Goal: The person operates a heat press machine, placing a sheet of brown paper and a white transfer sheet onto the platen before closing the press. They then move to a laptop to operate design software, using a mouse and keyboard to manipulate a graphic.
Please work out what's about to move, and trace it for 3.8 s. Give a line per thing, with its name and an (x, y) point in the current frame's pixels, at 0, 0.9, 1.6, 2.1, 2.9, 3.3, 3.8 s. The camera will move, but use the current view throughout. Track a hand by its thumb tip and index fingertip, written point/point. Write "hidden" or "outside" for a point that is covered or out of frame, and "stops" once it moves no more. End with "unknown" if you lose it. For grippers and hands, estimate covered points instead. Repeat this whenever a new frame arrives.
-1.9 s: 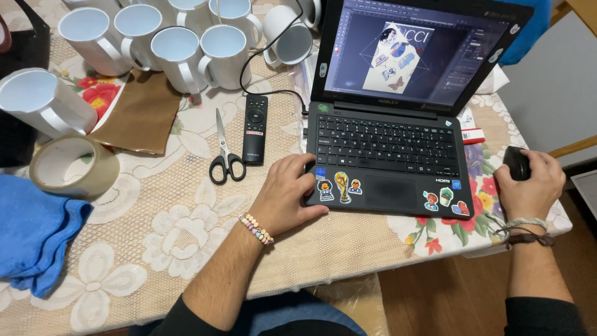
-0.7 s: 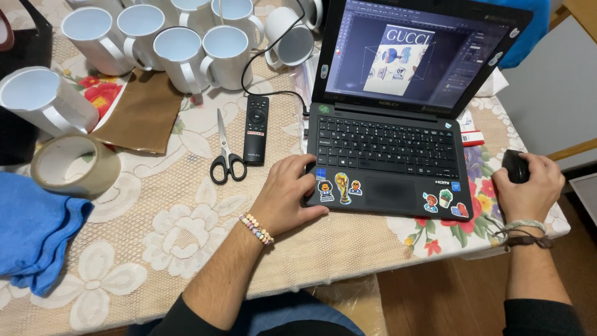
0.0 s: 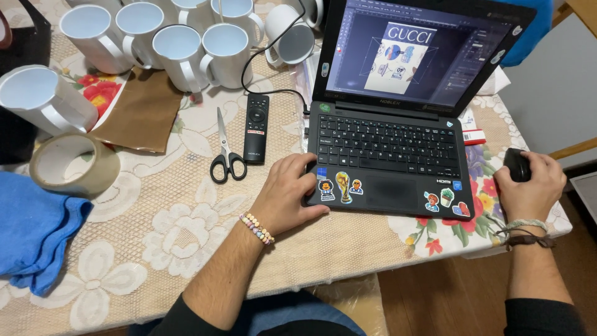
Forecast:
left hand: (327, 214)/(306, 195) (327, 215)/(306, 195) (327, 214)/(307, 195) (327, 214)/(314, 188) (344, 219)/(325, 185) (362, 195)/(332, 161) (370, 197)/(335, 157)

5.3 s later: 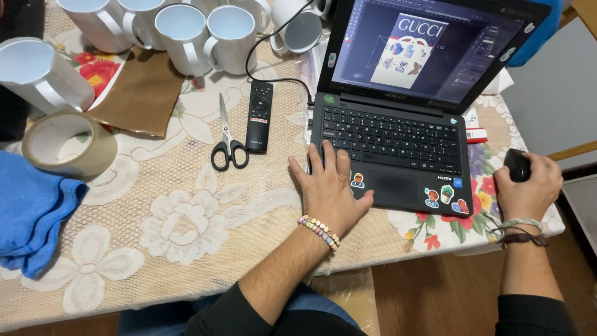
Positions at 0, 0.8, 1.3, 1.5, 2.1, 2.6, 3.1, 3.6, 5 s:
left hand: (373, 193)/(341, 152) (374, 193)/(341, 152) (374, 193)/(341, 152) (374, 193)/(341, 153) (374, 193)/(341, 152) (373, 185)/(339, 151) (363, 180)/(336, 152) stops

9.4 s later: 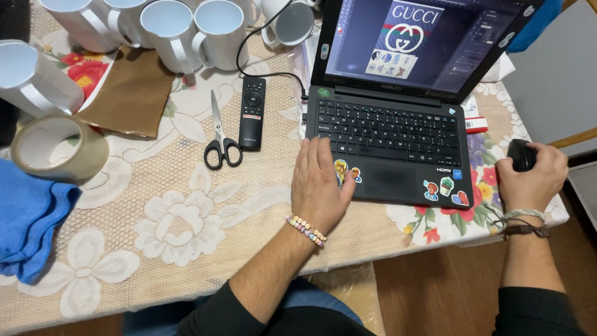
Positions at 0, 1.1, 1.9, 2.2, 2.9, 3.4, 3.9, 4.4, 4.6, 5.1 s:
left hand: (349, 172)/(327, 141) (369, 186)/(337, 138) stops

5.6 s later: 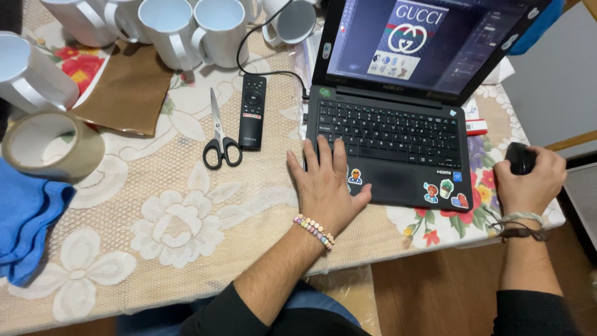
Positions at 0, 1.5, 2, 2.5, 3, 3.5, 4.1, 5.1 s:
left hand: (369, 186)/(338, 140) (368, 183)/(372, 170) (367, 184)/(372, 169) (367, 184)/(371, 169) (366, 184)/(370, 169) (358, 185)/(370, 173) (362, 187)/(366, 182) (356, 196)/(357, 188)

